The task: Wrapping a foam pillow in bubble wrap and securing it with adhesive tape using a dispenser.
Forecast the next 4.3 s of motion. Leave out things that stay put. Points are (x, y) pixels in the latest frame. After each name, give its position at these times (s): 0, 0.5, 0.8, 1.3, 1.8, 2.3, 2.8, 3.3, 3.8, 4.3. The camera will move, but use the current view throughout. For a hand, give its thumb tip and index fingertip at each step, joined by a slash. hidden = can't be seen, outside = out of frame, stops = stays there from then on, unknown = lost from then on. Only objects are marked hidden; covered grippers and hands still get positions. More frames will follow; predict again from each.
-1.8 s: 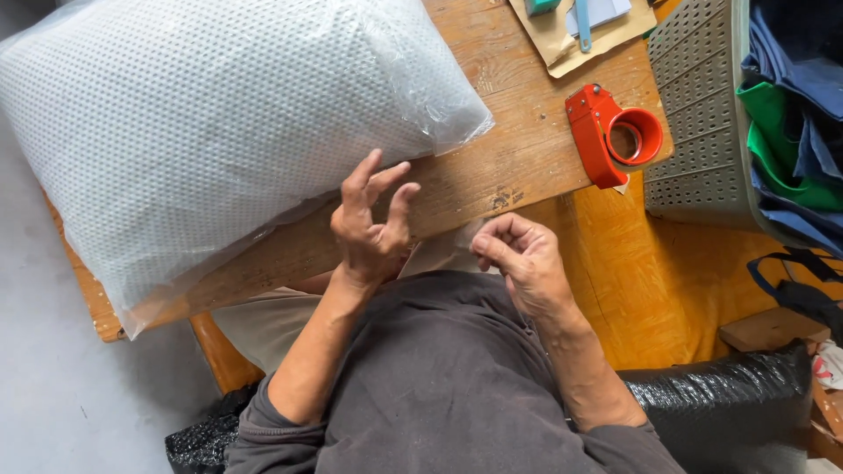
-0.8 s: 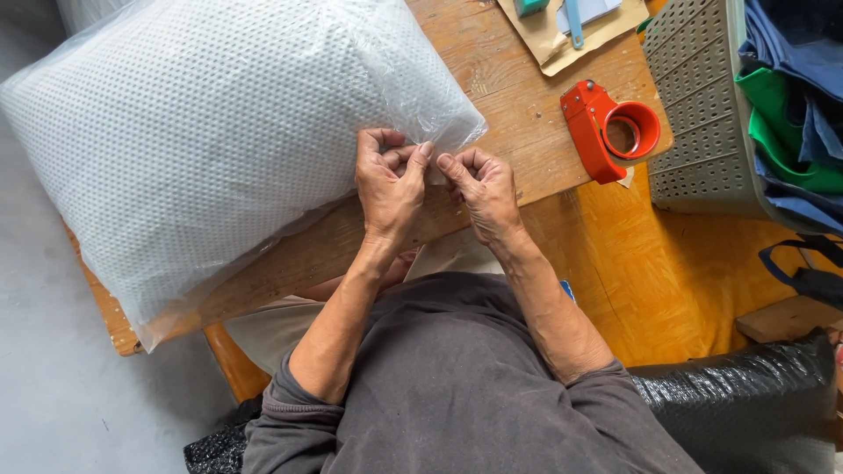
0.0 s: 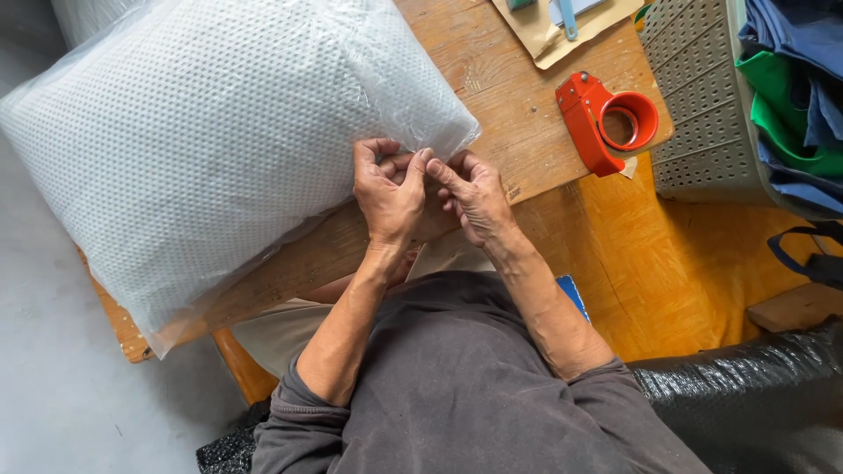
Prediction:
white pillow in clear plastic wrap: (234, 142) (236, 142) (235, 145) (236, 140) (231, 135) (233, 132) (234, 130) (220, 154) (182, 143) (133, 139)
left hand: (424, 150)/(394, 145) (411, 153)/(389, 150) (412, 166)/(388, 161) (309, 206)/(309, 217) (270, 182)/(285, 187) (265, 174)/(283, 185) (206, 233)/(217, 221) outside (22, 175)/outside (367, 67)/(338, 2)
right hand: (431, 163)/(439, 170) (435, 149)/(439, 169) (428, 164)/(433, 176) (425, 172)/(432, 174) (416, 158)/(428, 160) (407, 143)/(419, 158) (393, 146)/(471, 71) (375, 139)/(462, 81) (329, 58)/outside outside

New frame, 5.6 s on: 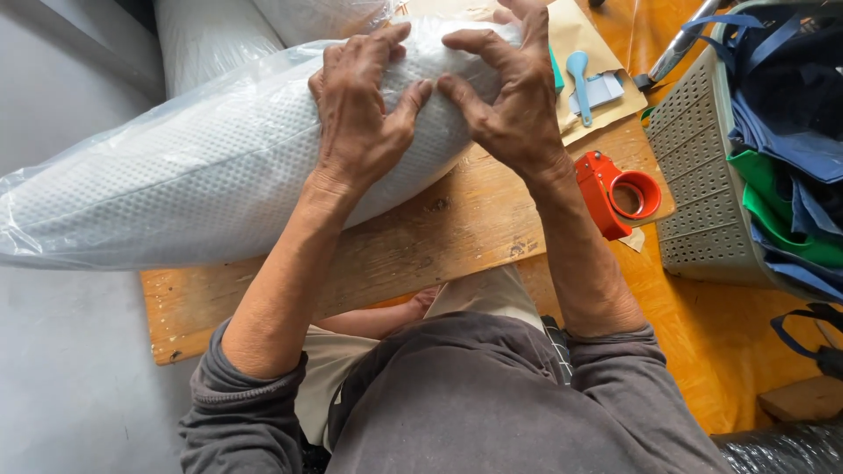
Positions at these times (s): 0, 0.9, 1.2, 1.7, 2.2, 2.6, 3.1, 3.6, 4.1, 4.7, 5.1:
white pillow in clear plastic wrap: (257, 151) (261, 149) (257, 147) (258, 147) (262, 152) (259, 151) (319, 229) (343, 234) (348, 178) (342, 161) (341, 165)
left hand: (426, 85)/(404, 25) (418, 60)/(397, 7) (435, 82)/(419, 37) (425, 65)/(430, 52) (423, 84)/(404, 4) (424, 64)/(431, 33) (364, 249)/(285, 184) (373, 301)/(267, 265) (366, 263)/(272, 198) (255, 222)/(177, 196) (260, 242)/(189, 211)
right hand: (439, 76)/(446, 39) (447, 60)/(457, 39) (441, 67)/outside (446, 67)/(449, 71) (426, 52)/(502, 21) (453, 51)/(516, 9) (494, 209)/(547, 181) (493, 283)/(545, 235) (444, 301)/(451, 243) (466, 245)/(502, 187) (403, 279)/(445, 207)

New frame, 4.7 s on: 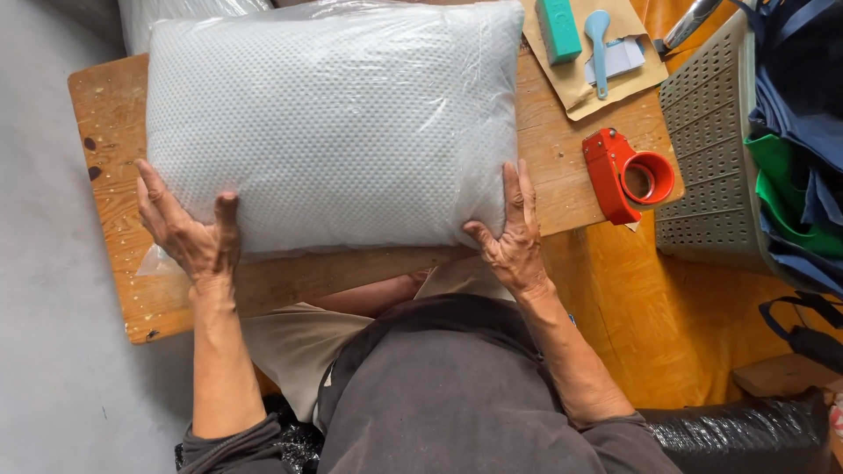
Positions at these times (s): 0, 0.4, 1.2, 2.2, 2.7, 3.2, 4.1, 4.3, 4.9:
red tape dispenser: (626, 175) (626, 175) (626, 175) (626, 175) (626, 175) (622, 166) (488, 297) (458, 301) (423, 317)
left hand: (232, 198)/(137, 165) (238, 220)/(154, 182) (237, 191)/(139, 154) (443, 229)/(441, 225) (450, 215)/(442, 208) (462, 217)/(451, 223) (380, 268)/(423, 243) (377, 272)/(402, 247) (383, 274)/(380, 270)
right hand: (468, 231)/(512, 168) (398, 263)/(448, 188) (440, 234)/(460, 158) (454, 218)/(478, 166) (446, 201)/(472, 147) (589, 189)/(640, 167) (483, 317)/(487, 299) (457, 321)/(461, 308) (431, 337)/(444, 327)

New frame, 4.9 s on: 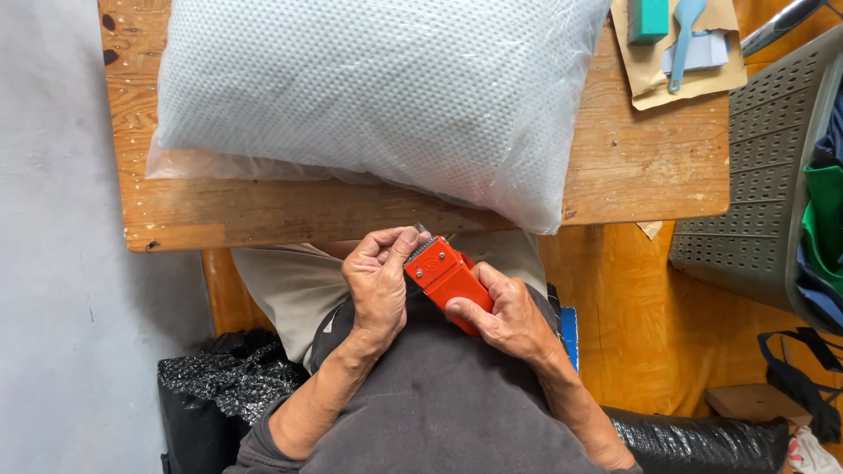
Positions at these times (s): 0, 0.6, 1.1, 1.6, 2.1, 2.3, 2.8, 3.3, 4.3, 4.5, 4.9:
red tape dispenser: (448, 282) (447, 287) (461, 287) (493, 297) (598, 252) (670, 183) (692, 183) stops
piece of clear tape: (420, 233) (405, 230) (450, 257) (485, 253) (559, 307) (543, 229) (509, 232) (501, 249) (557, 229) (535, 224) (517, 213)
left hand: (414, 229)/(410, 225) (385, 216)/(384, 213) (445, 286)/(456, 274) (482, 296)/(496, 285) (566, 349)/(563, 313) (506, 279)/(523, 226) (467, 232)/(494, 213) (483, 271)/(498, 238) (503, 188)/(479, 165) (498, 178)/(482, 160) (511, 215)/(481, 173)
right hand: (451, 302)/(464, 296) (446, 309)/(462, 304) (450, 297)/(459, 300) (473, 304)/(479, 311) (582, 268)/(582, 262) (636, 191)/(666, 213) (622, 186)/(650, 174) (497, 256)/(502, 247) (560, 234)/(567, 230) (552, 228)/(553, 225) (530, 204)/(528, 208)

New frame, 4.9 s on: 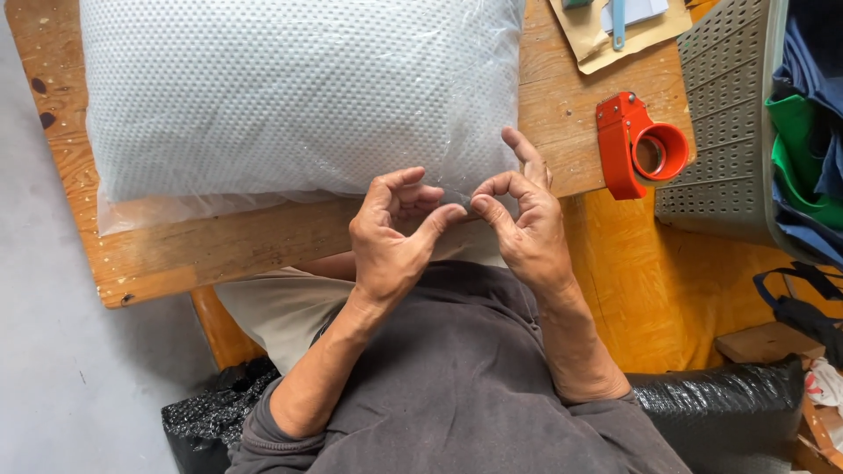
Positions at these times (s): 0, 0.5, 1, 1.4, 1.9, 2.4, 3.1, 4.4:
piece of clear tape: (466, 205) (437, 191) (443, 182) (438, 179) (429, 182) (431, 184) (423, 185) (412, 171)
left hand: (460, 208)/(424, 171) (439, 185)/(406, 174) (443, 177)/(408, 168) (437, 174)/(402, 170) (429, 177)/(396, 175) (429, 180)/(397, 177) (419, 182)/(385, 180) (414, 168)/(358, 165)
right hand: (477, 194)/(478, 198) (496, 173)/(520, 147) (460, 168)/(497, 142) (448, 168)/(495, 141) (436, 156)/(489, 139) (438, 181)/(497, 134) (435, 182)/(488, 136) (407, 167)/(466, 135)

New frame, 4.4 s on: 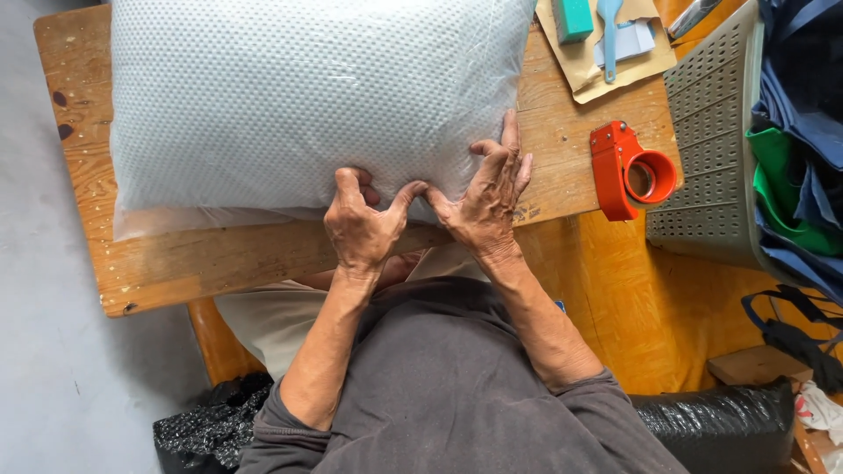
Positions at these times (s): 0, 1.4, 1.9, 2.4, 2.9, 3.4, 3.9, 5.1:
white pillow in clear plastic wrap: (316, 95) (315, 96) (318, 92) (315, 85) (302, 90) (291, 105) (293, 104) (303, 118)
left hand: (421, 186)/(368, 181) (419, 201)/(377, 189) (416, 200)/(376, 187) (407, 197)/(356, 184) (322, 232)/(303, 215) (347, 248)/(287, 213) (331, 243)/(279, 220) (411, 290)/(397, 252)
right hand: (414, 185)/(470, 156) (418, 204)/(478, 121) (422, 197)/(479, 120) (415, 185)/(472, 127) (362, 284)/(362, 226) (404, 177)/(436, 104) (431, 154)/(461, 120) (504, 36)/outside

